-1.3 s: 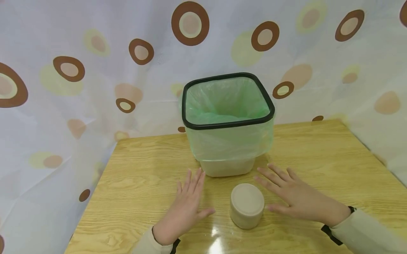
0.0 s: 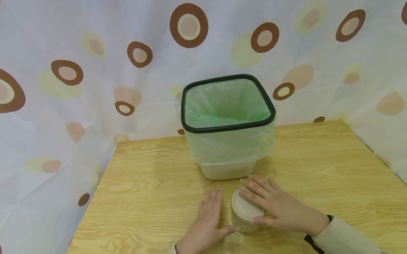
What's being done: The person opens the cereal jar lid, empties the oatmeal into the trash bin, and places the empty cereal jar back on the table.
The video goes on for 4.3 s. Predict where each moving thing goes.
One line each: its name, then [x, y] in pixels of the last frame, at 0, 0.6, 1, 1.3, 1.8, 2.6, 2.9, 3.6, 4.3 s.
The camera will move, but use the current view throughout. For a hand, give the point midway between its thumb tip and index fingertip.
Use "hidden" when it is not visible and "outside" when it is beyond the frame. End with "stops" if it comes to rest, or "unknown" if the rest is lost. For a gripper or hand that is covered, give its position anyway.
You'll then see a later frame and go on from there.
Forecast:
clear oatmeal jar: [246, 220] [246, 220] [240, 221] [239, 220] [236, 217] [228, 209] stops
round beige jar lid: [248, 204] [248, 204] [246, 205] [244, 205] [239, 204] [228, 197] stops
left hand: [232, 205] [239, 210] [245, 207] [244, 204] [242, 203] [231, 195] stops
right hand: [247, 201] [239, 203] [235, 202] [233, 201] [228, 199] [217, 191] [217, 189] [216, 190] [215, 193]

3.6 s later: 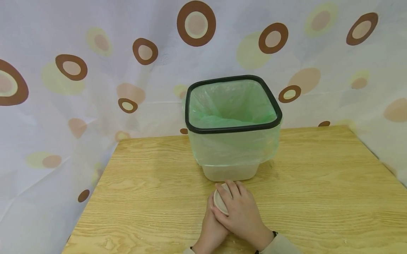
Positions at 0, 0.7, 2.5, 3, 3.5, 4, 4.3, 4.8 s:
right hand: [218, 192] [216, 195] [215, 196] [215, 198] [215, 200] [214, 200] [215, 196] [215, 195]

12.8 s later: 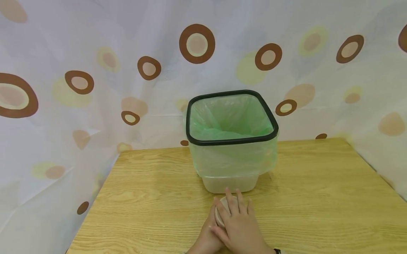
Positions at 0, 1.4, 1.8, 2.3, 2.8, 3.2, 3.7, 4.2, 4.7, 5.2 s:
round beige jar lid: [230, 212] [231, 213] [237, 209] [257, 205] [269, 209] [271, 217] [270, 222] [269, 228] stops
left hand: [234, 208] [237, 213] stops
right hand: [216, 208] [221, 218] [227, 211] [244, 205] [256, 207] [261, 215] [261, 219] [259, 225] [258, 230] [258, 231]

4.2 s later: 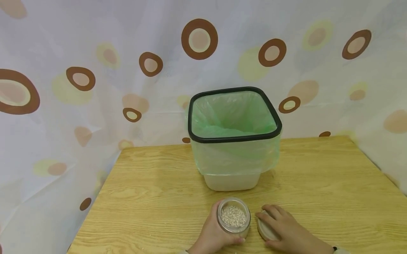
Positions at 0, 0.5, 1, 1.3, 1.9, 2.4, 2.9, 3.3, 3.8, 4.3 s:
clear oatmeal jar: [234, 220] [233, 220] [234, 220] [230, 220] [213, 214] [201, 209] [190, 199] [182, 191] [177, 179] [169, 161]
left hand: [239, 214] [239, 213] [239, 214] [236, 214] [220, 208] [209, 201] [199, 192] [192, 185] [186, 174] [178, 157]
right hand: [261, 224] [259, 228] [260, 229] [262, 219] [277, 178] [278, 171] [283, 158] [284, 143] [281, 128] [271, 113]

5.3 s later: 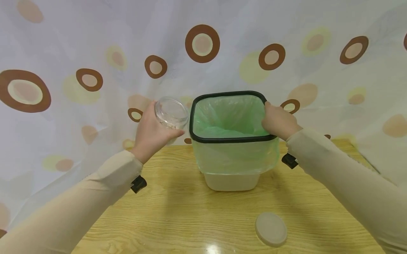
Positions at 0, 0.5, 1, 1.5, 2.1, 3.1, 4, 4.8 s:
clear oatmeal jar: [170, 119] [176, 109] [182, 101] [187, 101] [189, 105] [190, 110] stops
black-rimmed trash bin with green liner: [235, 142] [234, 142] [231, 143] [227, 146] stops
left hand: [180, 118] [184, 110] [188, 100] [193, 99] [197, 101] [203, 104] [207, 109] [207, 111]
right hand: [269, 110] [269, 111] [266, 112] [262, 114] stops

